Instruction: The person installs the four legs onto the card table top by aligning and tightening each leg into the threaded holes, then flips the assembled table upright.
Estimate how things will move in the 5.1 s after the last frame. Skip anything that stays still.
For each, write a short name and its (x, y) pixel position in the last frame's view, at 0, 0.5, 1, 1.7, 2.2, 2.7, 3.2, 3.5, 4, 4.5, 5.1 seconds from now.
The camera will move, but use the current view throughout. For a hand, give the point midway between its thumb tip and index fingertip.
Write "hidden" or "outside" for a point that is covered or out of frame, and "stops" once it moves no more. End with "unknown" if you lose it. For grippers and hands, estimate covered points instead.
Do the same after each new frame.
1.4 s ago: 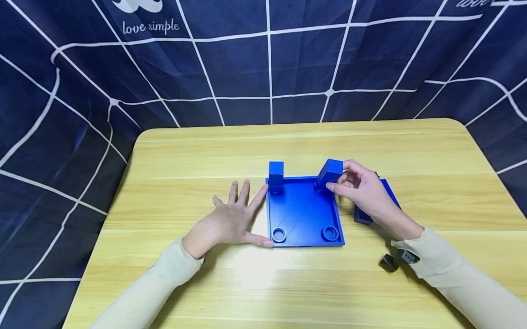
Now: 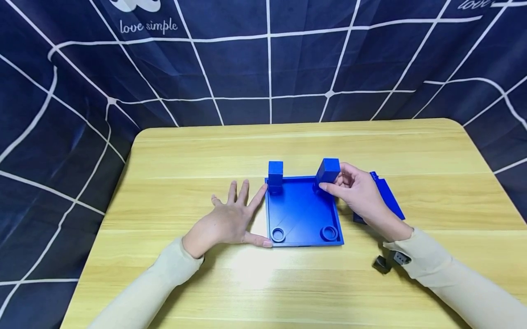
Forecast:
blue square table leg: (389, 196) (389, 196) (389, 196) (389, 196) (386, 198) (386, 198) (392, 197) (393, 191) (395, 180) (402, 183) (381, 194)
right hand: (333, 180) (337, 180) (361, 176) (393, 181) (395, 193) (394, 198) (407, 189) (408, 188) (412, 184) (406, 186) (391, 193)

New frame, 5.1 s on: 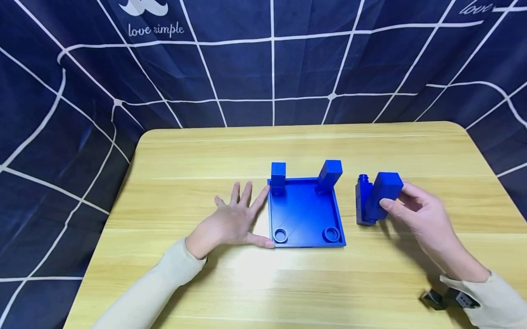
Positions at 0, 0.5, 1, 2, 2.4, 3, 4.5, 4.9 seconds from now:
blue square table leg: (382, 196) (367, 198) (336, 211) (294, 216) (288, 220) (283, 225) (280, 230) (281, 230)
right hand: (392, 195) (378, 198) (349, 213) (317, 226) (300, 227) (291, 230) (288, 236) (288, 235)

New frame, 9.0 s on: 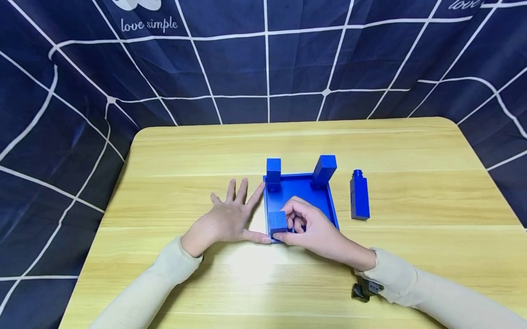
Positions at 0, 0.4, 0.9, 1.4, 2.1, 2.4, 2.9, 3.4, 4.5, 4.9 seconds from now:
right hand: (285, 230) (283, 229) (282, 230) (285, 230) (287, 234) (287, 233) (284, 228) (291, 223) (368, 188) (370, 187)

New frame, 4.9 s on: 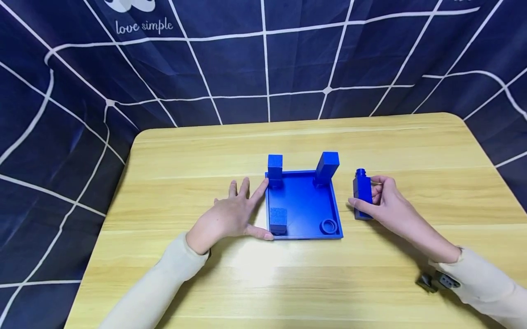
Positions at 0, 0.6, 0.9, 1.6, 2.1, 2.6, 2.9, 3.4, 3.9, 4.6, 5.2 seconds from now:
blue square table leg: (362, 195) (367, 196) (368, 192) (369, 183) (372, 185) (370, 189) (369, 191) (355, 201) (349, 208) (342, 222) (343, 223)
right hand: (372, 189) (376, 187) (382, 186) (380, 191) (385, 185) (381, 191) (379, 195) (366, 203) (361, 209) (353, 226) (346, 226)

